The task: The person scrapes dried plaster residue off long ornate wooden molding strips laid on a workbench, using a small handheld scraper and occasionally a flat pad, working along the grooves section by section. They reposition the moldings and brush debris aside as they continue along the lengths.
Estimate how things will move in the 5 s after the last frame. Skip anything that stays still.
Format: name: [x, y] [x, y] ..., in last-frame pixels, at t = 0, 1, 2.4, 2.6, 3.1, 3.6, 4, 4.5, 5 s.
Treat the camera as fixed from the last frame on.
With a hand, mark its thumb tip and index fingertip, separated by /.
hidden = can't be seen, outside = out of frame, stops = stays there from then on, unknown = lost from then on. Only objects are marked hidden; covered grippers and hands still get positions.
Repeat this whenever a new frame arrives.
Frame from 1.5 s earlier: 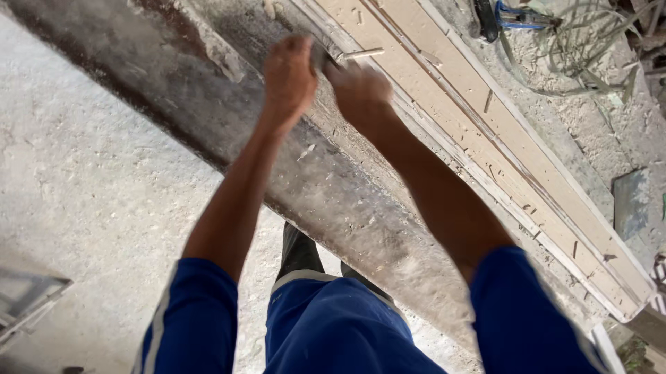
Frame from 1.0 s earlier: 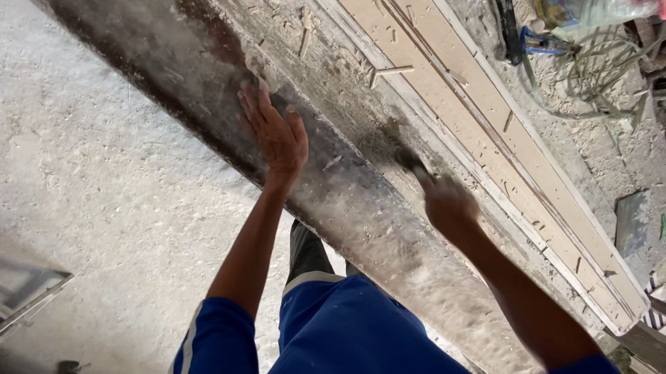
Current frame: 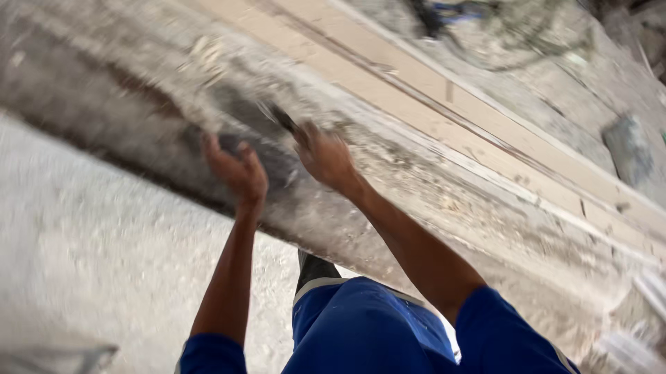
small red-handled scraper: [284, 119] [628, 264] [599, 295] [622, 275] [617, 282] [601, 266] [599, 278] [605, 253] [606, 234]
dark flat rectangular plaster-stained plate: [629, 151] [629, 151] [629, 151] [629, 151] [629, 151] [640, 135] hidden hidden hidden
left hand: [245, 143]/[211, 132] [530, 251]/[515, 225] [576, 246]/[575, 217] [584, 251]/[583, 221] [592, 251]/[589, 221] [603, 183]/[597, 155] [587, 234]/[576, 209] [591, 252]/[593, 221] [590, 249]/[583, 214]
right hand: [299, 146]/[304, 128] [641, 265]/[631, 267] [602, 294]/[607, 283] [618, 288]/[613, 279] [621, 285]/[623, 276] [607, 272]/[602, 263] [601, 281]/[600, 266] [605, 255]/[603, 246] [598, 251]/[607, 232]

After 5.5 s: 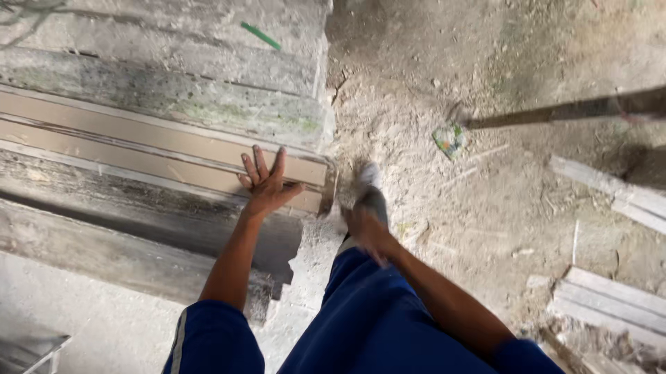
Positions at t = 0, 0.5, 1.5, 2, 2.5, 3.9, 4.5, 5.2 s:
small red-handled scraper: [354, 223] [408, 99] outside outside [254, 18] outside [295, 150] [309, 170]
dark flat rectangular plaster-stained plate: hidden [241, 10] [241, 10] [241, 10] [243, 19] [130, 19] [128, 33] [128, 33]
left hand: [305, 190]/[283, 151] [300, 208]/[280, 174] outside outside outside [366, 15]/[368, 23] [336, 165]/[337, 169] [310, 193]/[308, 178]
right hand: [343, 206]/[342, 195] [385, 103]/[395, 108] outside outside [272, 13]/[246, 16] [168, 4]/outside [304, 132]/[291, 144] [304, 169]/[311, 163]

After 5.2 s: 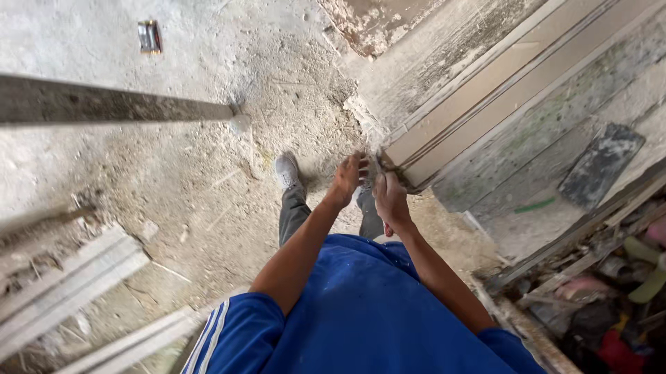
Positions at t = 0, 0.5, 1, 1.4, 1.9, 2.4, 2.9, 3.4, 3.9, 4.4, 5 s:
small red-handled scraper: [379, 179] [386, 193] [355, 247] [325, 184] [348, 204] [327, 198] [305, 163] [359, 226] [320, 182] [316, 206] [363, 172]
left hand: [356, 154]/[367, 155] [322, 146]/[319, 146] [377, 181]/[384, 170] [372, 177]/[410, 163] [355, 189]/[399, 175] [349, 179]/[393, 168] [350, 177]/[391, 171] [355, 180]/[394, 179] [363, 183]/[391, 180] [308, 178]/[325, 182] [409, 138]/[425, 116]
right hand: [384, 178]/[383, 182] [383, 205]/[390, 198] [369, 238]/[370, 229] [346, 194]/[342, 185] [350, 205]/[341, 187] [340, 214]/[339, 192] [308, 173]/[307, 164] [360, 234]/[358, 215] [304, 169]/[318, 185] [298, 206]/[322, 203] [343, 185]/[361, 175]

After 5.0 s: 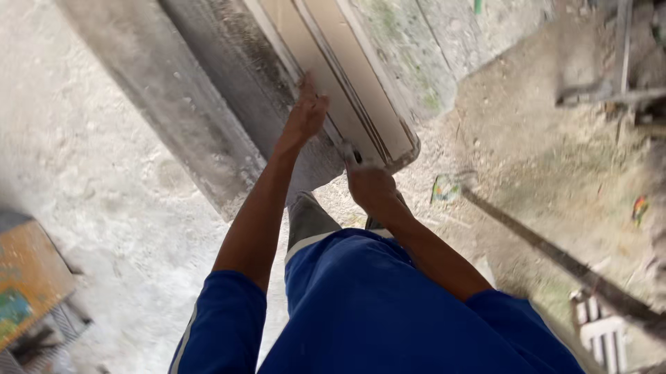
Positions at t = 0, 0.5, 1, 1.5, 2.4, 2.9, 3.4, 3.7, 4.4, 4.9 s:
small red-handled scraper: [352, 156] [343, 110] [359, 138] [373, 107] [391, 67] [407, 100] [464, 243] [422, 144] [373, 27] [375, 45]
left hand: [325, 96]/[307, 71] [312, 69]/[303, 54] [302, 63]/[294, 54] [340, 73]/[300, 49] [376, 109]/[321, 53] [377, 112]/[321, 58] [373, 113]/[318, 60] [372, 113]/[315, 60] [377, 112]/[325, 55] [380, 112]/[327, 57]
right hand: [361, 180]/[354, 158] [354, 149]/[359, 148] [358, 146]/[356, 119] [376, 121]/[378, 97] [379, 74]/[385, 50] [400, 89]/[399, 97] [441, 187]/[440, 189] [416, 152]/[420, 129] [372, 29]/[382, 29] [371, 46]/[377, 27]

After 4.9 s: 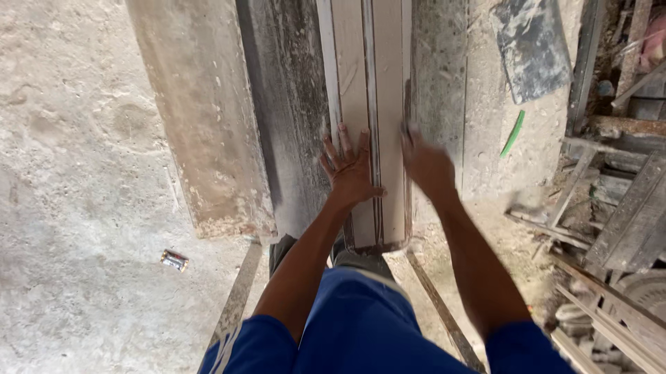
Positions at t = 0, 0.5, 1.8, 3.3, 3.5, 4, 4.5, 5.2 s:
small red-handled scraper: [407, 135] [414, 130] [417, 191] [415, 266] [428, 246] [426, 293] [349, 254] [376, 154]
left hand: [388, 195]/[364, 128] [388, 199]/[365, 135] [378, 194]/[350, 126] [372, 190]/[344, 124] [360, 186]/[333, 120] [343, 267]/[346, 240] [328, 190]/[329, 157] [340, 203]/[348, 163]
right hand: [405, 136]/[415, 120] [408, 132]/[415, 122] [421, 205]/[419, 191] [418, 265]/[412, 251] [422, 260]/[433, 241] [419, 299]/[431, 284] [345, 266]/[357, 247] [367, 166]/[375, 175]

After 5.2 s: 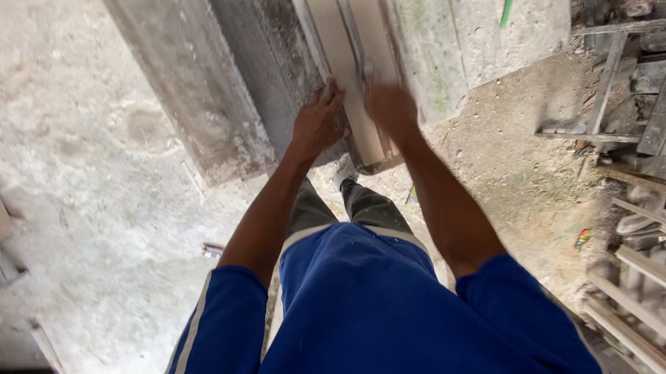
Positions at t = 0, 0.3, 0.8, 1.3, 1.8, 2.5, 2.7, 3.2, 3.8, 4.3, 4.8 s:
small red-handled scraper: [369, 75] [399, 170] [363, 20] outside [382, 81] [373, 62] outside [363, 122] [372, 111] [365, 122] [339, 5]
left hand: [344, 137]/[341, 90] [352, 134]/[347, 85] [343, 102]/[329, 66] [317, 78]/[302, 55] [317, 80]/[301, 60] [317, 81]/[304, 61] [315, 78]/[302, 57] [314, 76]/[304, 57] [281, 73]/[272, 50] [264, 97]/[236, 35] [241, 95]/[231, 49]
right hand: [363, 90]/[374, 99] [392, 178]/[396, 155] [362, 31]/[371, 39] outside [379, 100]/[387, 81] [366, 76]/[374, 63] outside [361, 138]/[363, 109] [370, 129]/[364, 104] [361, 120]/[369, 101] [333, 18]/[344, 14]

